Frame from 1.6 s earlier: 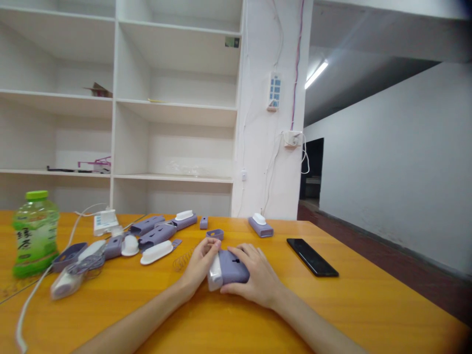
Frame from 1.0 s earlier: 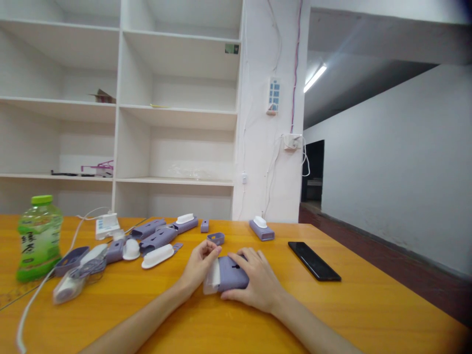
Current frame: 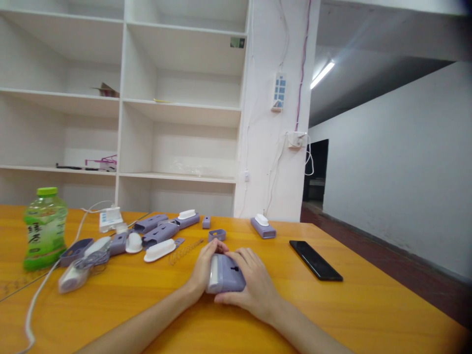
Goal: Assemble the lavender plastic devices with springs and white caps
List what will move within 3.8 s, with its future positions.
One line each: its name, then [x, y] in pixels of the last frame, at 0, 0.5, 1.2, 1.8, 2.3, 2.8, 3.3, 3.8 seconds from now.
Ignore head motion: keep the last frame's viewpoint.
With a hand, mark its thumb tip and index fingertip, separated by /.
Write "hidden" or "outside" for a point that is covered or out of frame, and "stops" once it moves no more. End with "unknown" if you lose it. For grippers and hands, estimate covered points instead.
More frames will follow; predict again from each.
lavender device body with white tip: [229, 274] [225, 270] [238, 259] [242, 254] stops
metal coil spring: [185, 253] [185, 253] [185, 253] [203, 248] [216, 245] [229, 267] [236, 263] [238, 263]
small flat lavender plate: [179, 241] [179, 241] [179, 241] [181, 234] [210, 236] [222, 252] [229, 258] [231, 258]
left hand: [221, 239]/[226, 251] [220, 237]/[222, 243] [179, 244]/[177, 239] [181, 239]/[180, 241] [219, 245]/[219, 240] [228, 262]/[227, 260] [229, 265]/[235, 263] [232, 272]/[232, 273]
right hand: [215, 304]/[224, 257] [215, 296]/[223, 253] [230, 275]/[226, 257] [189, 264]/[183, 261] [221, 258]/[218, 245] [227, 277]/[227, 268] [233, 267]/[236, 268] [233, 264]/[236, 269]

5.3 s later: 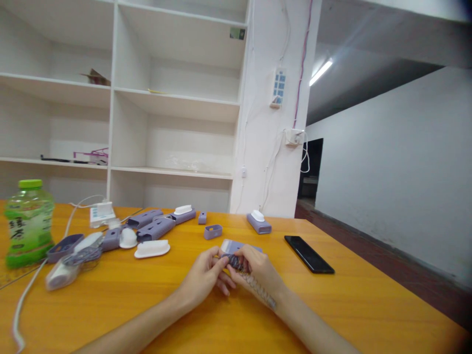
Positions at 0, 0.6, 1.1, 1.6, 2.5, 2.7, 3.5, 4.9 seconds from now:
metal coil spring: [254, 283] [255, 277] [258, 277] [254, 274] [256, 272] [257, 275] [259, 275] [261, 277]
small flat lavender plate: [233, 261] [227, 258] [232, 262] [224, 273] [226, 261] [227, 255] [227, 258] [232, 256]
left hand: [234, 256]/[227, 263] [229, 251]/[223, 259] [230, 254]/[223, 252] [231, 261]/[233, 262] [231, 273]/[233, 256] [234, 263]/[232, 258] [237, 264]/[242, 255] [236, 262]/[246, 259]

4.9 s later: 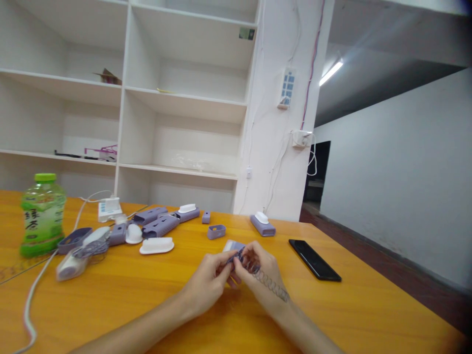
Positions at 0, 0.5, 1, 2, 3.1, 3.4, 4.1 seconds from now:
metal coil spring: [265, 280] [268, 282] [263, 286] [255, 279] [229, 274] [237, 285] [253, 286]
small flat lavender plate: [236, 257] [237, 257] [233, 259] [233, 263] [233, 267] [234, 264] [232, 259]
left hand: [241, 264]/[250, 261] [243, 265]/[252, 263] [235, 262]/[243, 263] [239, 262]/[243, 263] [242, 266]/[244, 273] [240, 264]/[246, 266] [235, 263]/[243, 260]
right hand: [237, 259]/[244, 261] [238, 260]/[244, 264] [239, 268]/[238, 257] [238, 274]/[232, 258] [235, 275]/[227, 260] [236, 271]/[229, 256] [239, 268]/[233, 257]

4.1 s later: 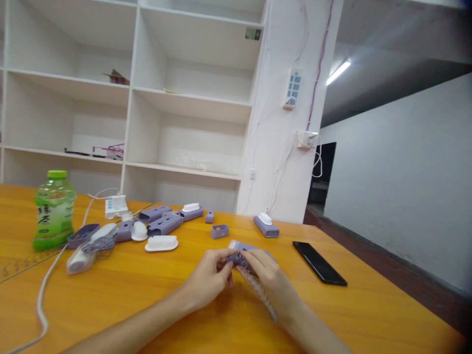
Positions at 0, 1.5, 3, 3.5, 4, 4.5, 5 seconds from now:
metal coil spring: [257, 287] [259, 292] [266, 302] [269, 302] [268, 290] [269, 292] [268, 288]
small flat lavender plate: [236, 260] [236, 265] [235, 266] [234, 268] [232, 269] [232, 270] [235, 266]
left hand: [239, 263]/[247, 260] [239, 254]/[232, 260] [241, 261]/[239, 253] [240, 260]/[239, 254] [242, 261]/[236, 256] [242, 264]/[236, 257] [238, 258]/[242, 251]
right hand: [242, 269]/[236, 257] [242, 269]/[234, 255] [242, 275]/[237, 265] [241, 279]/[236, 266] [240, 283]/[237, 272] [239, 283]/[235, 272] [239, 273]/[240, 265]

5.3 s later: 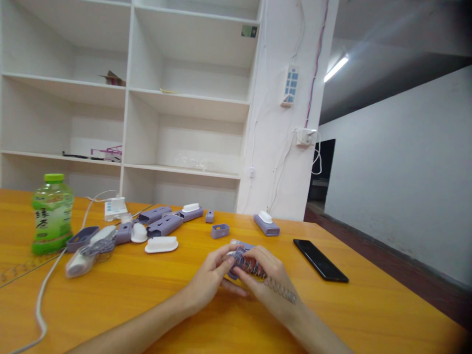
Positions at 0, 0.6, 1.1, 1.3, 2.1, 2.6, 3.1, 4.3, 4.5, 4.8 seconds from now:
metal coil spring: [268, 281] [256, 253] [257, 253] [257, 254] [255, 268] [253, 272] [253, 269] [244, 263] [243, 264] [244, 268]
small flat lavender plate: [237, 264] [235, 266] [235, 264] [236, 264] [234, 266] [229, 271] [229, 281] [240, 293] stops
left hand: [238, 257]/[244, 248] [237, 264]/[240, 251] [242, 262]/[243, 249] [243, 266]/[244, 248] [244, 272]/[250, 256] [240, 278]/[247, 260] [238, 280]/[244, 261] [178, 223]/[179, 221] [211, 231]/[214, 224] [223, 232]/[224, 223]
right hand: [239, 270]/[242, 261] [244, 260]/[245, 257] [243, 261]/[245, 260] [243, 262]/[245, 260] [243, 277]/[236, 262] [242, 280]/[236, 269] [237, 284]/[236, 273] [239, 262]/[239, 267] [238, 263]/[238, 263] [237, 264]/[237, 259]

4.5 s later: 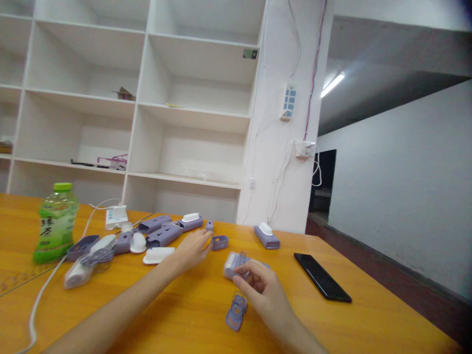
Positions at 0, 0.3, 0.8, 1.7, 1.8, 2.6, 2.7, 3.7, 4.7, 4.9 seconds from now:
metal coil spring: [240, 278] [240, 283] [243, 275] [227, 296] [226, 298] [228, 297] [228, 297] [228, 297] [229, 291] [236, 302]
small flat lavender plate: [236, 313] [237, 311] [244, 311] hidden hidden hidden hidden hidden [251, 302] [257, 306]
lavender oval end cap: [220, 243] [223, 242] [217, 245] [214, 287] [213, 291] [212, 292] [212, 292] [213, 294] [201, 287] [215, 302]
left hand: [210, 243]/[213, 235] [222, 244]/[223, 234] [214, 234]/[210, 221] [216, 275]/[221, 268] [209, 297]/[217, 270] [208, 313]/[205, 286] [208, 313]/[205, 286] [211, 319]/[209, 286] [198, 311]/[204, 272] [209, 337]/[218, 281]
right hand: [235, 277]/[235, 277] [234, 278]/[234, 273] [242, 267]/[235, 264] [235, 301]/[232, 292] [234, 302]/[233, 299] [232, 301]/[234, 303] [232, 301]/[233, 302] [224, 298]/[225, 304] [244, 271]/[245, 282] [237, 281]/[236, 285]

